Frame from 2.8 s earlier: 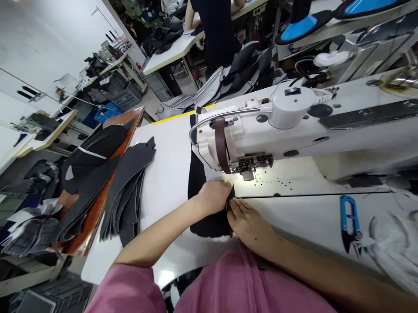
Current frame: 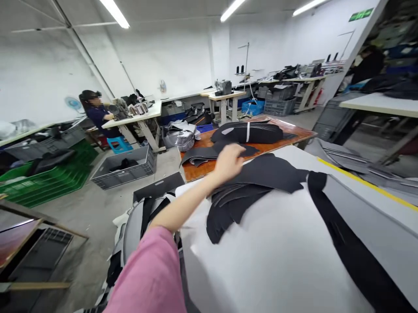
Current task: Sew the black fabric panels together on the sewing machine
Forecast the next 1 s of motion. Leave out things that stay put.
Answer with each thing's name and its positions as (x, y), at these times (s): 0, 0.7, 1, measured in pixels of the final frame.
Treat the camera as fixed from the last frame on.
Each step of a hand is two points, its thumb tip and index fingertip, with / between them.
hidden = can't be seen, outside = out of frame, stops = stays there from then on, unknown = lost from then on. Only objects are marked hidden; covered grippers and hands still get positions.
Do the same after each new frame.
black and light grey fabric panel with black seams: (362, 239) (343, 251) (336, 255)
bundle of grey and white fabric pieces: (181, 136) (184, 127) (236, 157)
long black fabric strip: hidden (185, 119) (235, 146)
left hand: (243, 160)/(246, 152) (183, 135)/(177, 130) (209, 164)/(206, 155)

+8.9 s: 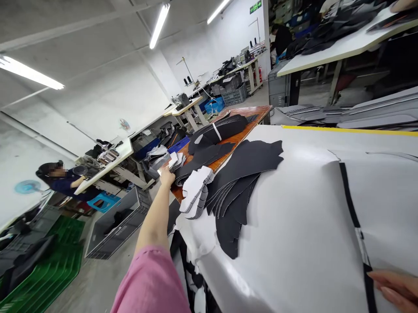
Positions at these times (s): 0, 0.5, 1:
small stack of white-backed fabric pieces: (195, 190) (199, 185) (195, 181)
left hand: (175, 173)/(172, 166) (209, 212)/(194, 190) (194, 203)/(185, 191)

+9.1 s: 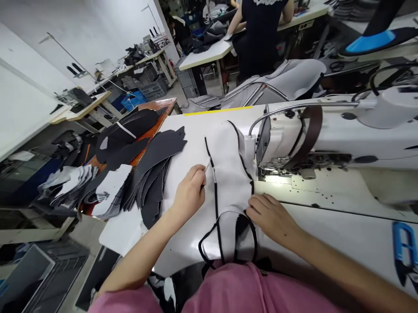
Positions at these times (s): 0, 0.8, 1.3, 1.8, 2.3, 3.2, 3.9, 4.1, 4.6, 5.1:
black and light grey fabric panel with black seams: (230, 187) (230, 186) (238, 185) (241, 184) (242, 182) (243, 183) (246, 177) (246, 175) (245, 172) (244, 169)
small black fabric piece with white backing: (206, 171) (239, 220) (241, 191) (244, 184) (243, 182) (240, 188) (241, 188) stops
right hand: (258, 209)/(251, 215) (256, 201)/(247, 207) (265, 197)/(255, 194) (271, 188)/(262, 185) (269, 189)/(262, 185) (267, 206)/(260, 195) (268, 201)/(261, 192) (267, 199)/(260, 189) (267, 198)/(260, 187) (265, 198)/(260, 185)

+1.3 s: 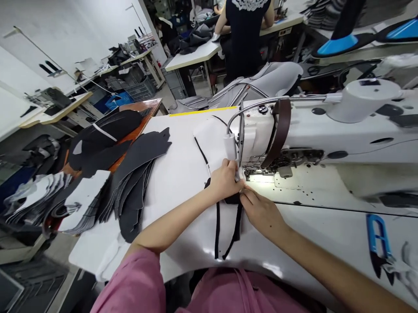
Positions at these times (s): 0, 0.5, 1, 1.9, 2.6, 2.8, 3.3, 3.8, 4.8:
black and light grey fabric panel with black seams: (223, 187) (226, 186) (228, 183) (228, 184) (231, 178) (231, 176) (230, 173) (229, 170) (227, 166)
small black fabric piece with white backing: (225, 193) (228, 185) (227, 184) (224, 190) (225, 190) (223, 188) (224, 188) (225, 186) hidden
left hand: (243, 179)/(236, 170) (241, 169)/(237, 169) (240, 170)/(237, 173) (245, 187)/(247, 189) (247, 188)/(247, 190) (244, 184)/(246, 189) (243, 182)/(248, 187) (243, 180)/(245, 186) (239, 180)/(247, 175)
right hand: (248, 198)/(239, 195) (254, 189)/(246, 186) (252, 189)/(245, 185) (250, 208)/(244, 196) (251, 202)/(245, 193) (250, 200)/(244, 190) (250, 199)/(243, 188) (249, 199)/(243, 186) (286, 176)/(281, 177)

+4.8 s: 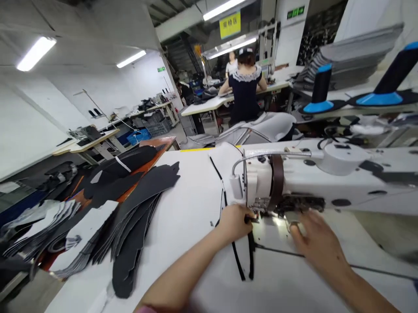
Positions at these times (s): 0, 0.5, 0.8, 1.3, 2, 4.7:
black and light grey fabric panel with black seams: (234, 204) (229, 194) (214, 189) (210, 190) (220, 184) outside
small black fabric piece with white backing: hidden (230, 224) (235, 235) (240, 239) hidden hidden
left hand: (246, 222)/(255, 217) (242, 219)/(248, 220) (243, 229)/(250, 225) (255, 236)/(255, 227) (254, 235)/(256, 228) outside
right hand: (297, 222)/(292, 223) (255, 234)/(245, 227) (267, 239)/(256, 237) (273, 237)/(263, 239) (266, 248)/(256, 244) (215, 280)/(202, 246)

